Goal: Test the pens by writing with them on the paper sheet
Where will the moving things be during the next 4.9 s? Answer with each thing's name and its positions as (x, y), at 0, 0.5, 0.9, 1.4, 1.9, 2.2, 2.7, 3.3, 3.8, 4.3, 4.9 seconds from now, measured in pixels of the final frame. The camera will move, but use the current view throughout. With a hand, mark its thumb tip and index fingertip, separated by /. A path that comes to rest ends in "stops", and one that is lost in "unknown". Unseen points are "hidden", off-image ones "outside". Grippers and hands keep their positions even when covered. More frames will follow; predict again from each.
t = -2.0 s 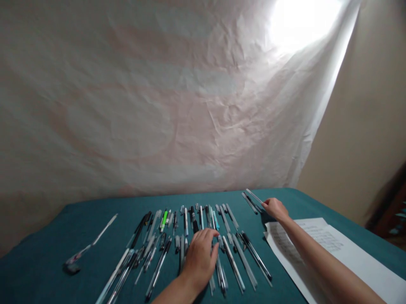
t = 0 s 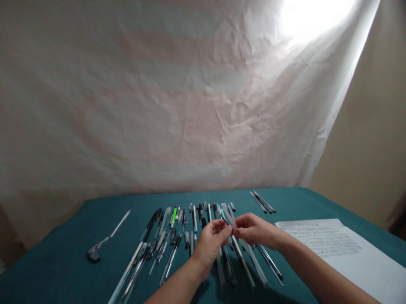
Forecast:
translucent pen barrel: (231, 220) (210, 216) (202, 216) (209, 220) (225, 227) (222, 224) (222, 225) (225, 228) (227, 228) stops
thin black ink refill: hidden (230, 241) (236, 229) (231, 227) (224, 227) hidden hidden hidden hidden hidden hidden
small black pen end plug: hidden hidden hidden hidden hidden hidden (239, 209) (246, 228) stops
left hand: (229, 227)/(227, 222) (204, 209)/(204, 212) (196, 212)/(200, 214) (202, 215)/(205, 217) (217, 224)/(219, 225) (215, 223)/(217, 224) (216, 225)/(218, 225) stops
right hand: (234, 233)/(235, 238) (244, 251)/(238, 255) (250, 237)/(243, 242) (247, 235)/(240, 240) (242, 212)/(240, 220) (239, 208)/(238, 210) (238, 211)/(235, 210) (248, 228)/(246, 228) stops

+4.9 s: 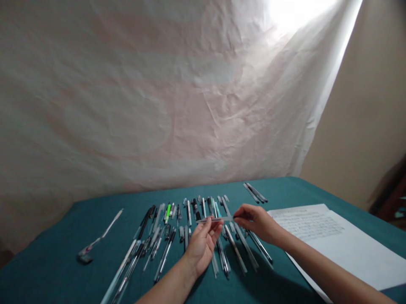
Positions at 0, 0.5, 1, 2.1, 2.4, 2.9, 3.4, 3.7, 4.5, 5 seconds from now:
translucent pen barrel: (216, 220) (214, 220) (214, 220) (215, 219) (215, 217) (216, 218) (215, 218) (215, 218) (217, 218) (261, 223)
small black pen end plug: (235, 219) (232, 218) hidden (233, 219) (232, 217) hidden hidden hidden hidden (283, 228)
left hand: (211, 220)/(212, 218) (209, 219)/(211, 218) (210, 219)/(211, 219) (210, 217)/(211, 216) (208, 217)/(209, 216) (209, 217)/(210, 216) (210, 217)/(212, 216) (211, 218)/(212, 216) (212, 218)/(214, 217) (232, 231)/(243, 238)
right hand: (236, 221)/(236, 220) (237, 220)/(232, 219) (235, 222)/(235, 225) (234, 219)/(237, 228) (236, 218)/(235, 220) (235, 217)/(235, 223) (235, 217)/(238, 229) (236, 218)/(237, 227) (235, 221)/(234, 224) (253, 222)/(241, 217)

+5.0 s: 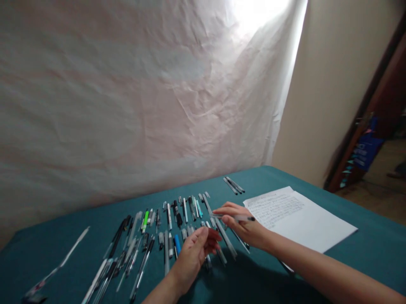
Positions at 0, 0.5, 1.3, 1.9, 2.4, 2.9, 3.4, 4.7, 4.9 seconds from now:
translucent pen barrel: (233, 217) (293, 206) (290, 206) (288, 208) stops
white handwritten paper sheets: (296, 220) (296, 220) (294, 215) (286, 211) (285, 216) stops
small black pen end plug: (252, 219) (311, 204) (307, 205) (305, 208) (300, 203) (297, 203) (299, 203) (303, 200) (302, 211)
left hand: (208, 231)/(218, 236) (277, 269)/(276, 263) (285, 252)/(283, 254) (283, 246)/(282, 248) (286, 249)/(273, 236) (283, 251)/(270, 232) (283, 251)/(269, 232) (282, 252)/(269, 233) (276, 248)/(266, 241)
right hand: (226, 218)/(216, 215) (280, 206)/(276, 209) (276, 206)/(272, 208) (274, 209)/(270, 209) (273, 210)/(276, 218) (274, 212)/(276, 218) (274, 212)/(277, 218) (275, 209)/(278, 217) (270, 207)/(268, 209)

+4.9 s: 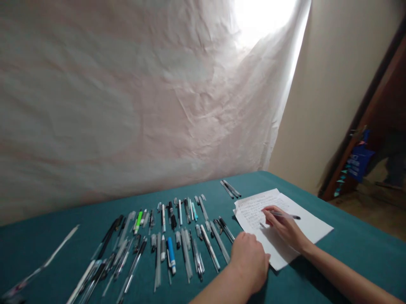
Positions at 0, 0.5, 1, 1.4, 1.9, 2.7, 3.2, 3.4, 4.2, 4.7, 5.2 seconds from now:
translucent pen barrel: (281, 215) (207, 199) (202, 199) (203, 224) (210, 241) (206, 235) (205, 233) (206, 231) (220, 186) (229, 186) (228, 188)
small black pen end plug: (297, 218) hidden hidden hidden (237, 257) hidden hidden hidden hidden hidden hidden
translucent pen cap: (204, 198) (204, 198) (205, 194) (203, 212) (201, 213) (202, 216) (203, 216) (203, 215) (214, 179) (226, 182) hidden
left hand: (270, 254)/(260, 247) (212, 225)/(214, 226) (204, 217)/(206, 211) (203, 212)/(203, 208) (197, 210)/(197, 209) (198, 212)/(199, 211) (198, 212)/(199, 211) (198, 211)/(199, 211) (195, 212)/(191, 207) (196, 217)/(196, 211) (193, 215)/(193, 210)
right hand: (266, 212)/(263, 214) (206, 199)/(202, 192) (206, 202)/(202, 195) (208, 222)/(203, 212) (214, 233)/(209, 231) (210, 230)/(202, 225) (210, 230)/(201, 225) (208, 228)/(200, 224) (231, 191)/(233, 194) (237, 190)/(240, 194) (219, 194)/(220, 192)

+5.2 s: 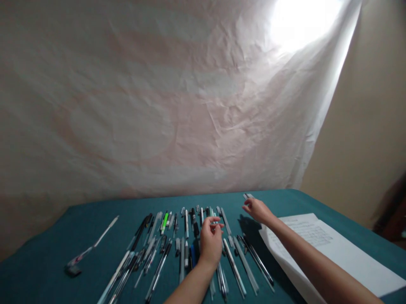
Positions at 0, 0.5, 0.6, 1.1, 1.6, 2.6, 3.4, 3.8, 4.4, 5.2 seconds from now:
translucent pen barrel: (226, 221) (224, 216) (226, 215) (227, 214) (243, 226) (213, 220) (205, 226) (203, 223) (208, 228) (211, 228)
thin black ink refill: hidden hidden hidden (227, 210) (243, 201) (243, 228) (208, 223) hidden hidden hidden
small black pen end plug: hidden hidden hidden hidden hidden hidden hidden (222, 214) (231, 225) (230, 222)
left hand: (221, 225)/(220, 220) (221, 228)/(222, 223) (222, 229)/(223, 223) (230, 226)/(226, 219) (243, 239)/(242, 234) (216, 218)/(216, 218) (217, 220)/(217, 221) (218, 221)/(218, 222) (220, 223)/(219, 223) (222, 223)/(221, 222)
right hand: (245, 207)/(246, 205) (230, 220)/(228, 211) (232, 220)/(229, 212) (231, 219)/(229, 222) (242, 203)/(241, 205) (247, 230)/(247, 237) (230, 211)/(229, 213) (223, 217)/(220, 216) (234, 227)/(232, 225) (233, 224)/(231, 222)

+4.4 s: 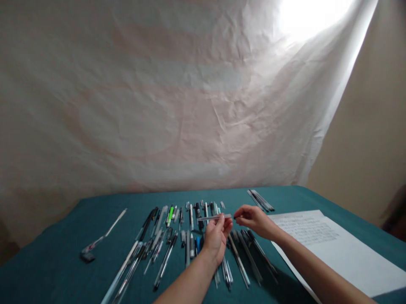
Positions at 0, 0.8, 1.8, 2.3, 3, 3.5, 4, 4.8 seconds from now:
translucent pen barrel: (215, 217) (216, 217) (217, 214) (218, 213) (218, 212) (218, 213) (218, 214) (248, 231)
left hand: (224, 217)/(223, 216) (226, 217)/(225, 216) (227, 215)/(227, 215) (227, 214)/(227, 214) (228, 214)/(229, 213) (229, 215)/(229, 214) (230, 215)/(230, 214) (249, 222)/(251, 232)
right hand: (238, 220)/(236, 218) (237, 217)/(235, 216) (238, 211)/(239, 225) (237, 214)/(238, 225) (238, 216)/(239, 222) (239, 213)/(241, 225) (240, 212)/(241, 224) (247, 226)/(230, 212)

